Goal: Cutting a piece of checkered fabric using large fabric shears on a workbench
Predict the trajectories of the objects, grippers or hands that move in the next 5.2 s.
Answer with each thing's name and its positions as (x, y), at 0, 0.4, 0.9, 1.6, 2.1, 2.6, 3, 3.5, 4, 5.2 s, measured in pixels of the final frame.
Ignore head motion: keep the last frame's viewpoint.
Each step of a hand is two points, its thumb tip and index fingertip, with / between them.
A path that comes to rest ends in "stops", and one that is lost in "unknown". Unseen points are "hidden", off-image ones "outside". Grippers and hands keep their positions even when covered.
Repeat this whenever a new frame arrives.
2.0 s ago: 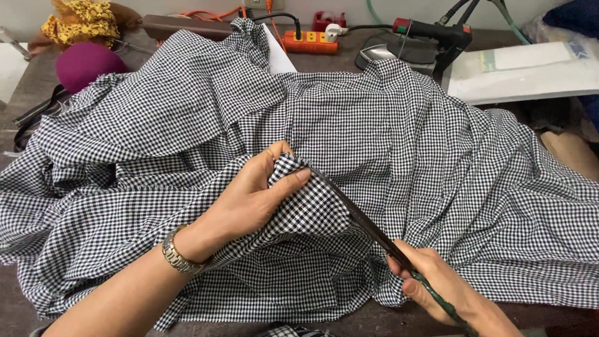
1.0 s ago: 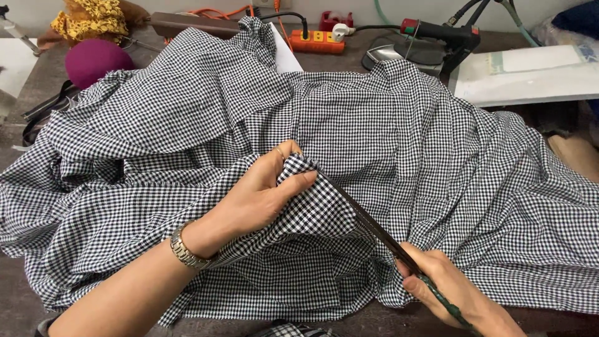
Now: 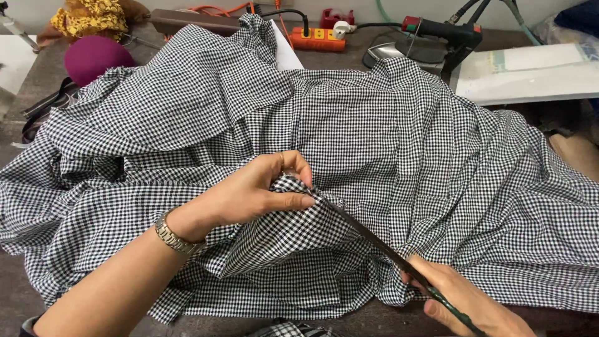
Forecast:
large fabric shears with green handles: (399, 261) (405, 273) (394, 263) (403, 261) (404, 262) (400, 254) (399, 255) (394, 264) (384, 252) (382, 247)
left hand: (311, 205)/(309, 191) (312, 211)/(309, 188) (314, 228)/(319, 204) (294, 220)/(270, 232) (260, 192)/(274, 174) (298, 201)/(292, 171) (296, 167)/(266, 193) (318, 207)/(316, 190) (318, 200)/(312, 187) (298, 169)/(293, 183)
right hand: (426, 307)/(410, 256) (428, 314)/(411, 264) (413, 301)/(381, 276) (424, 302)/(395, 254) (423, 301)/(391, 279) (422, 295)/(398, 284) (417, 295)/(394, 279) (416, 302)/(383, 243) (403, 291)/(371, 264) (399, 283)/(387, 280)

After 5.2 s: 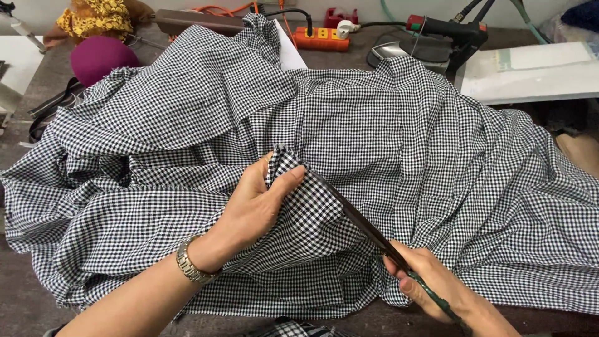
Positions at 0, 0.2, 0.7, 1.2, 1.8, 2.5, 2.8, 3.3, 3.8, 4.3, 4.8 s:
large fabric shears with green handles: (386, 246) (385, 246) (386, 247) (386, 249) (383, 245) (386, 248) (388, 249) (388, 250) (386, 252) (405, 262) (402, 261)
black and white checkered fabric: (305, 197) (305, 197) (305, 197) (305, 201) (308, 209) (306, 203) (305, 203) (306, 203) (309, 213) (306, 201) (307, 204)
left hand: (302, 167)/(297, 181) (302, 168)/(298, 182) (303, 169)/(303, 182) (311, 192)/(302, 184) (318, 193)/(318, 190) (308, 183)/(315, 186) (307, 185)/(315, 181) (307, 186)/(301, 169) (319, 201)/(314, 206) (277, 182)/(268, 188) (279, 239)/(284, 243)
right hand: (403, 282)/(391, 280) (399, 280)/(391, 279) (396, 281)/(391, 281) (407, 287)/(386, 279) (394, 278)/(383, 273) (397, 281)/(387, 277) (394, 280)/(391, 278) (391, 278)/(393, 281) (393, 282)/(383, 277) (423, 298)/(397, 291) (419, 292)/(403, 289)

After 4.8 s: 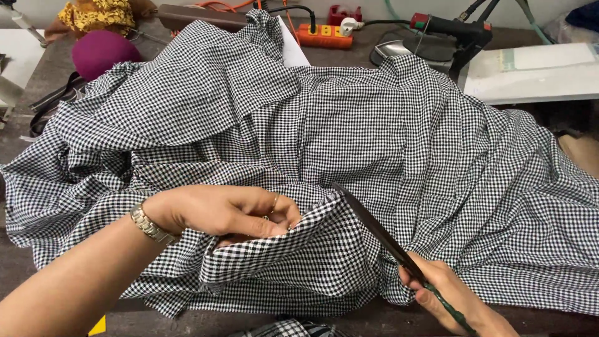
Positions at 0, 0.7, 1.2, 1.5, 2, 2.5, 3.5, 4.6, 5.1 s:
large fabric shears with green handles: (404, 260) (405, 260) (397, 260) (393, 257) (383, 240) (381, 240) (382, 245) (381, 247) (375, 243)
left hand: (282, 237)/(286, 241) (261, 180)/(259, 177) (284, 150)/(290, 156) (306, 183)/(294, 149) (315, 184)/(304, 168) (313, 181)/(300, 165) (308, 178)/(295, 159) (309, 186)/(299, 165) (317, 194)/(307, 178)
right hand: (421, 292)/(405, 288) (417, 292)/(401, 289) (413, 295)/(396, 289) (420, 296)/(383, 282) (409, 288)/(370, 230) (401, 286)/(370, 245) (396, 279)/(383, 275) (398, 284)/(374, 274) (388, 280)/(371, 269)

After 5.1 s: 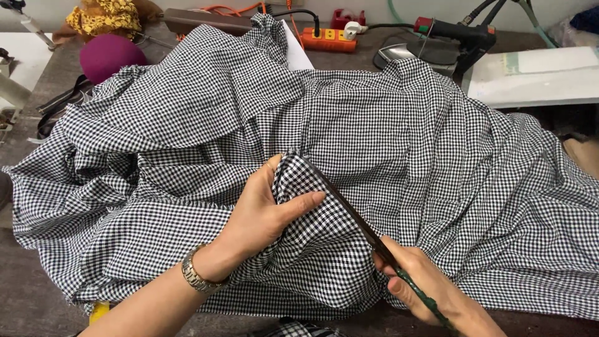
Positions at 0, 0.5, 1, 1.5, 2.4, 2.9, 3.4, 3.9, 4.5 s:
large fabric shears with green handles: (379, 245) (380, 246) (383, 248) (391, 253) (389, 252) (389, 254) (385, 255) (377, 246) (375, 243)
black and white checkered fabric: (313, 213) (313, 215) (314, 215) (313, 202) (307, 196) (305, 197) (304, 199) stops
left hand: (322, 196)/(312, 180) (322, 199)/(313, 183) (322, 200)/(312, 185) (302, 192)/(293, 195) (246, 135)/(270, 143) (276, 148)/(275, 171) (302, 176)/(301, 158) (309, 188)/(302, 173) (307, 186)/(303, 165)
right hand: (393, 282)/(375, 272) (388, 276)/(379, 276) (398, 281)/(380, 279) (408, 291)/(391, 285) (406, 289)/(390, 284) (405, 292)/(391, 285) (409, 297)/(379, 283) (402, 289)/(369, 273) (393, 286)/(375, 277)

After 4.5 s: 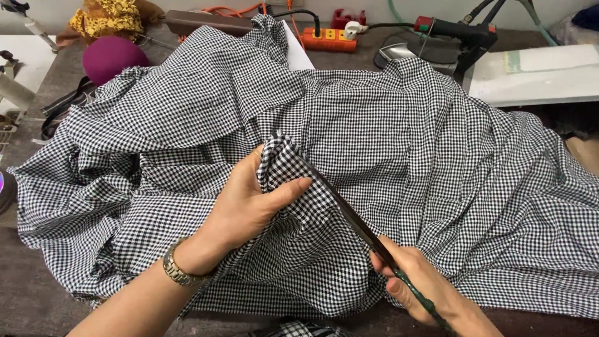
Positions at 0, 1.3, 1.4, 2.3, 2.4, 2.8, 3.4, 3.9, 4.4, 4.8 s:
large fabric shears with green handles: (373, 242) (375, 243) (375, 244) (388, 245) (389, 245) (384, 248) (381, 250) (375, 249) (369, 240) (367, 239)
left hand: (305, 184)/(301, 164) (308, 183)/(307, 161) (307, 185)/(303, 161) (239, 210)/(226, 221) (229, 207)/(220, 217) (245, 174)/(252, 153) (240, 134)/(223, 167) (280, 156)/(279, 159) (285, 160)/(285, 166) (281, 155)/(277, 167)
right hand: (391, 283)/(375, 275) (391, 282)/(377, 280) (397, 285)/(372, 277) (404, 282)/(387, 277) (404, 281)/(387, 276) (398, 282)/(382, 277) (394, 286)/(380, 279) (393, 288)/(378, 279) (393, 284)/(363, 267) (388, 282)/(364, 266)

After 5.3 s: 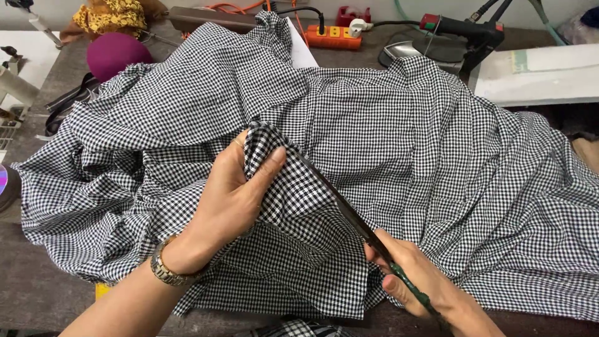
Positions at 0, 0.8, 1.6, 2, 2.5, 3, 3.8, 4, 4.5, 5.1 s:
left hand: (282, 152)/(284, 156) (281, 152)/(284, 152) (283, 152)/(289, 147) (311, 181)/(309, 183) (249, 205)/(227, 208) (241, 149)/(231, 129) (292, 190)/(290, 170) (297, 190)/(292, 167) (292, 180)/(277, 158) (291, 174)/(272, 148)
right hand: (386, 282)/(368, 267) (383, 273)/(373, 271) (380, 271)/(377, 274) (384, 271)/(367, 265) (399, 279)/(381, 273) (392, 281)/(376, 275) (400, 285)/(366, 271) (401, 279)/(361, 257) (398, 274)/(362, 252) (387, 272)/(361, 250)

